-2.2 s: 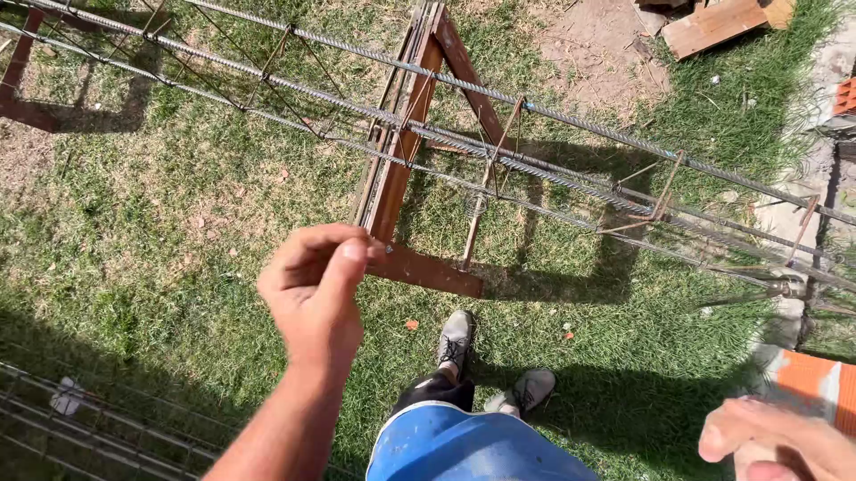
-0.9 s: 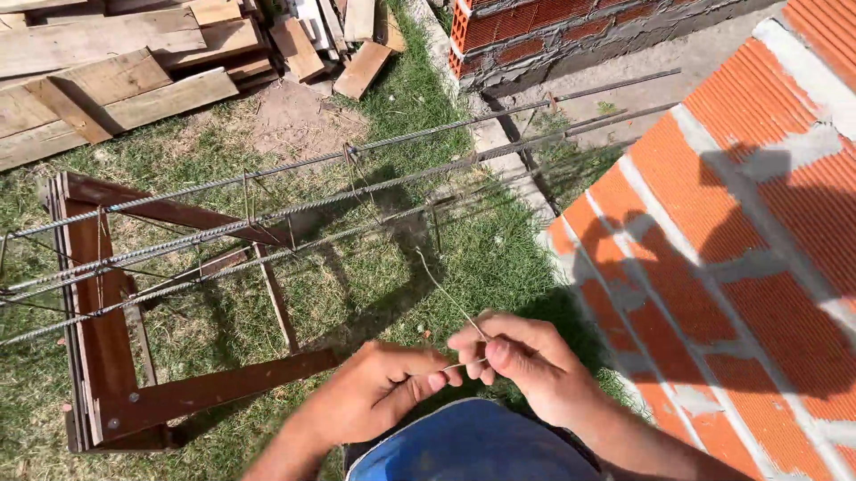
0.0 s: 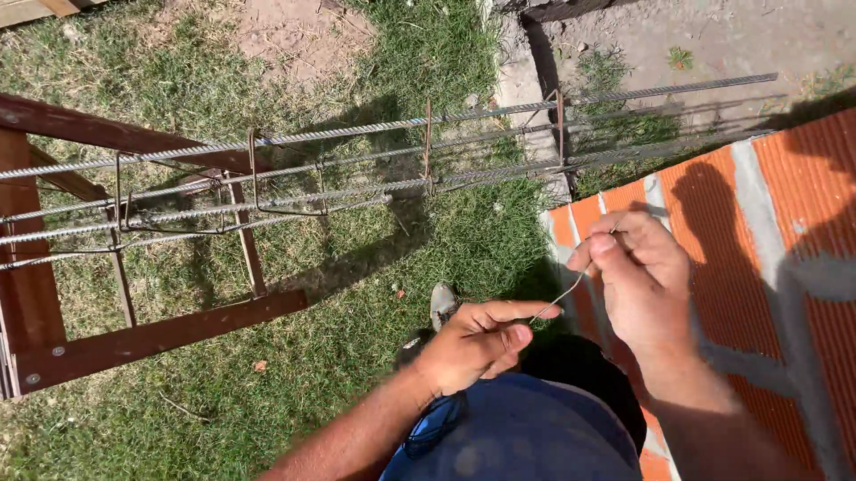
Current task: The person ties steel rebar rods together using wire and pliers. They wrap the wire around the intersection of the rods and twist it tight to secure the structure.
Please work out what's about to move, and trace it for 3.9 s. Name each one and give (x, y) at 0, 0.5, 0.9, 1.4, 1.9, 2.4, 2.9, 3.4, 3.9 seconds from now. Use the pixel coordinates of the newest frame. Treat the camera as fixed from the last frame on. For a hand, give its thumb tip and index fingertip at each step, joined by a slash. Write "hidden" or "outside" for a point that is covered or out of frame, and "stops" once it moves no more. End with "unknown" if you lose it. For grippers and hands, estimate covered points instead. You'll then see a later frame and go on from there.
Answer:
coil of thin tie wire: (535, 318) (510, 302) (541, 281) (540, 284) (563, 294) (564, 268) (567, 296) (558, 290) (570, 283)
left hand: (530, 329)/(552, 310) (516, 300)/(516, 259) (541, 277)/(537, 247) (541, 284)/(538, 254) (555, 224)/(551, 191) (552, 171)/(557, 177) (558, 182)/(550, 166) (556, 204)/(548, 171) (566, 165)/(565, 174)
right hand: (590, 240)/(586, 232) (578, 109)/(568, 85) (549, 140)/(560, 103) (549, 142)/(554, 102) (548, 141)/(553, 102) (552, 124)/(551, 97) (555, 111)/(552, 93) (557, 112)/(555, 98) (559, 111)/(546, 89)

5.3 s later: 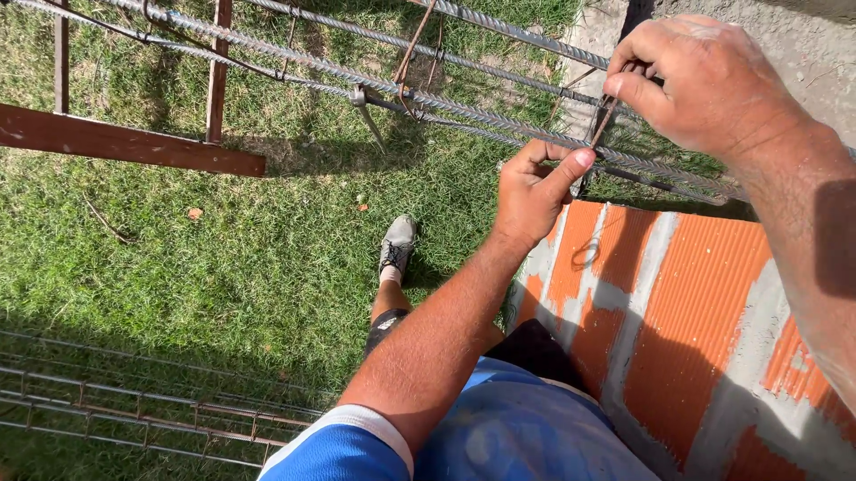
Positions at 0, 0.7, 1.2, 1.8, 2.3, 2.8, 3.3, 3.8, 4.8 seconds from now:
coil of thin tie wire: (515, 294) (515, 278) (523, 254) (522, 252) (492, 244) (504, 247) (557, 215) hidden hidden
right hand: (612, 82)/(622, 75) (622, 59)/(625, 54) outside (666, 3)/(665, 11) (697, 21)/(706, 19) (658, 96)/(648, 145) (581, 227)/(591, 219) (580, 157)/(588, 144) (613, 133)/(620, 132)

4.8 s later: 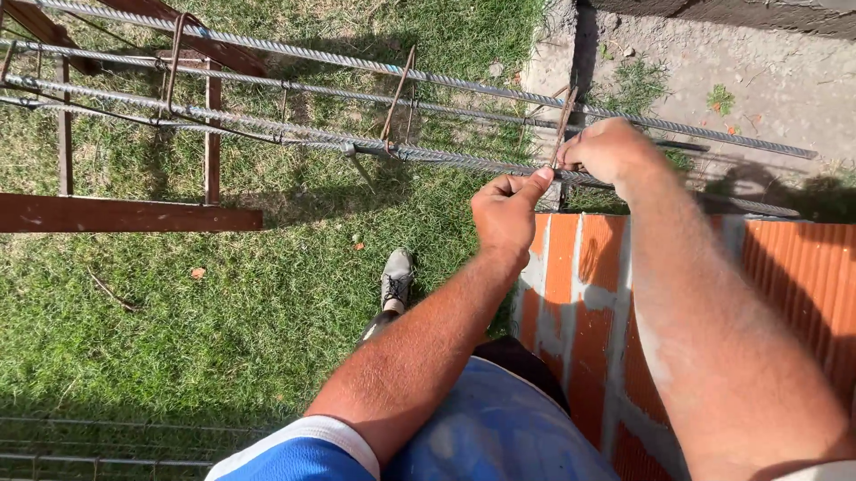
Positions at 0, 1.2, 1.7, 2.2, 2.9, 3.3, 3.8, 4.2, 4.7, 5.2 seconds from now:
coil of thin tie wire: hidden hidden hidden hidden hidden hidden (520, 226) (423, 308) (535, 313) (703, 277)
left hand: (547, 172)/(537, 188) (548, 172)/(538, 191) (548, 170)/(524, 195) (551, 170)/(519, 200) (551, 172)/(541, 187) (551, 175)/(541, 186) (536, 197)/(539, 189) (533, 198)/(530, 222) (558, 191)/(561, 196) (616, 211)/(626, 235)
right hand: (559, 162)/(565, 160) (568, 164)/(571, 167) (566, 139)/(565, 126) (576, 127)/(583, 128) (560, 155)/(550, 158) (556, 154)/(563, 165) (550, 196)/(540, 198) (547, 193)/(534, 198) (550, 197)/(551, 213) (526, 185)/(514, 180)

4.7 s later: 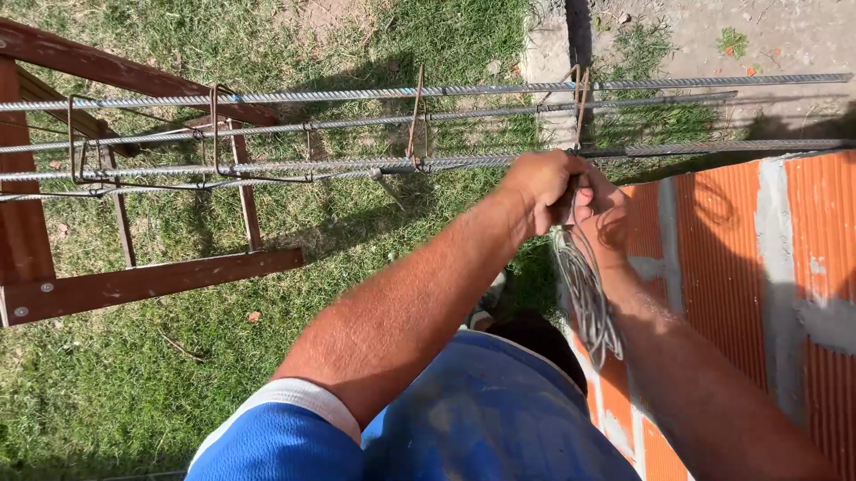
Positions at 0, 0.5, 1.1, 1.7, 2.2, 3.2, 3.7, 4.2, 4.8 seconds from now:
long steel rebar cage: (415, 131) (415, 131) (415, 131) (415, 131) (322, 131) (496, 134) (501, 120) (476, 112) (403, 114)
coil of thin tie wire: (586, 294) (752, 227) (680, 230) (678, 240) stops
long-handled steel pliers: (389, 190) (389, 190) (389, 190) (460, 240) (601, 340) (579, 246) (572, 247) (569, 243) (563, 271)
left hand: (585, 172)/(589, 177) (648, 180)/(663, 201) (639, 206)/(654, 203) (392, 162)/(412, 156) (492, 126)/(495, 134) (585, 165)/(560, 167) (592, 169)/(570, 170) (587, 165)/(573, 172) (582, 158)/(565, 164)
right hand: (577, 179)/(582, 195) (552, 173)/(539, 171) (416, 212)/(419, 194) (368, 194)/(376, 196) (639, 354)/(603, 294) (570, 242)/(582, 287) (558, 244)/(565, 287) (557, 232)/(559, 275) (536, 233)/(545, 260)

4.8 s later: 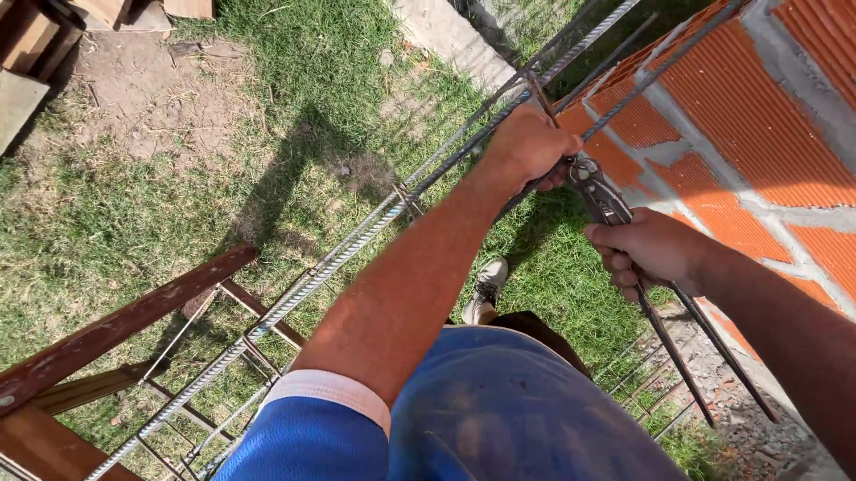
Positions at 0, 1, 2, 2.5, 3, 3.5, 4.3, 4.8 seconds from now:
long steel rebar cage: (388, 220) (388, 253) stops
long-handled steel pliers: (631, 247) (652, 244) (643, 254) (635, 256) (638, 248) (647, 244) (629, 252) (631, 245)
left hand: (575, 141)/(563, 157) (764, 321)/(748, 332) (799, 409)/(781, 372) (712, 455)/(691, 391) (777, 408)/(780, 412) (773, 418)/(769, 386) (742, 472)/(767, 424) outside/(803, 479)
right hand: (581, 231)/(611, 252) (589, 217)/(621, 236) (585, 217)/(597, 237) (580, 215)/(594, 228) (590, 217)/(595, 227) (586, 224)/(593, 199) (578, 206)/(577, 221) (601, 236)/(578, 222)

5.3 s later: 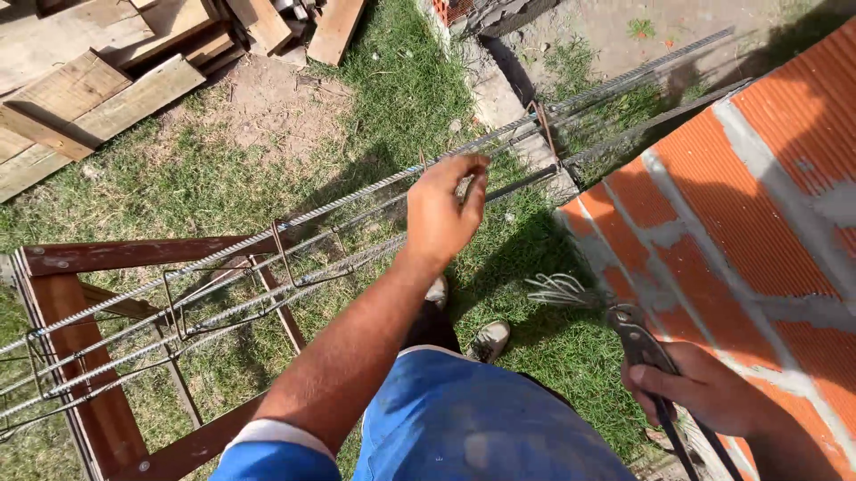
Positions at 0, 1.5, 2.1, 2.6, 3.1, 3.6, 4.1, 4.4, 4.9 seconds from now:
coil of thin tie wire: (562, 290) (362, 341) (419, 293) (441, 280) (453, 254) (457, 244) (462, 244) stops
long-handled steel pliers: (662, 387) (662, 302) outside hidden hidden hidden (570, 440) stops
left hand: (478, 179)/(488, 167) (394, 427)/(400, 362) (433, 348)/(411, 303) (449, 287)/(425, 255) (463, 243)/(424, 223) (461, 230)/(440, 215) (472, 240)/(446, 219) (472, 247)/(446, 220) (473, 254)/(449, 220)
right hand: (630, 372)/(642, 397) (633, 303)/(626, 301) outside (462, 224)/(437, 208) (452, 204)/(442, 213) (449, 204)/(445, 207) (452, 205)/(450, 210) stops

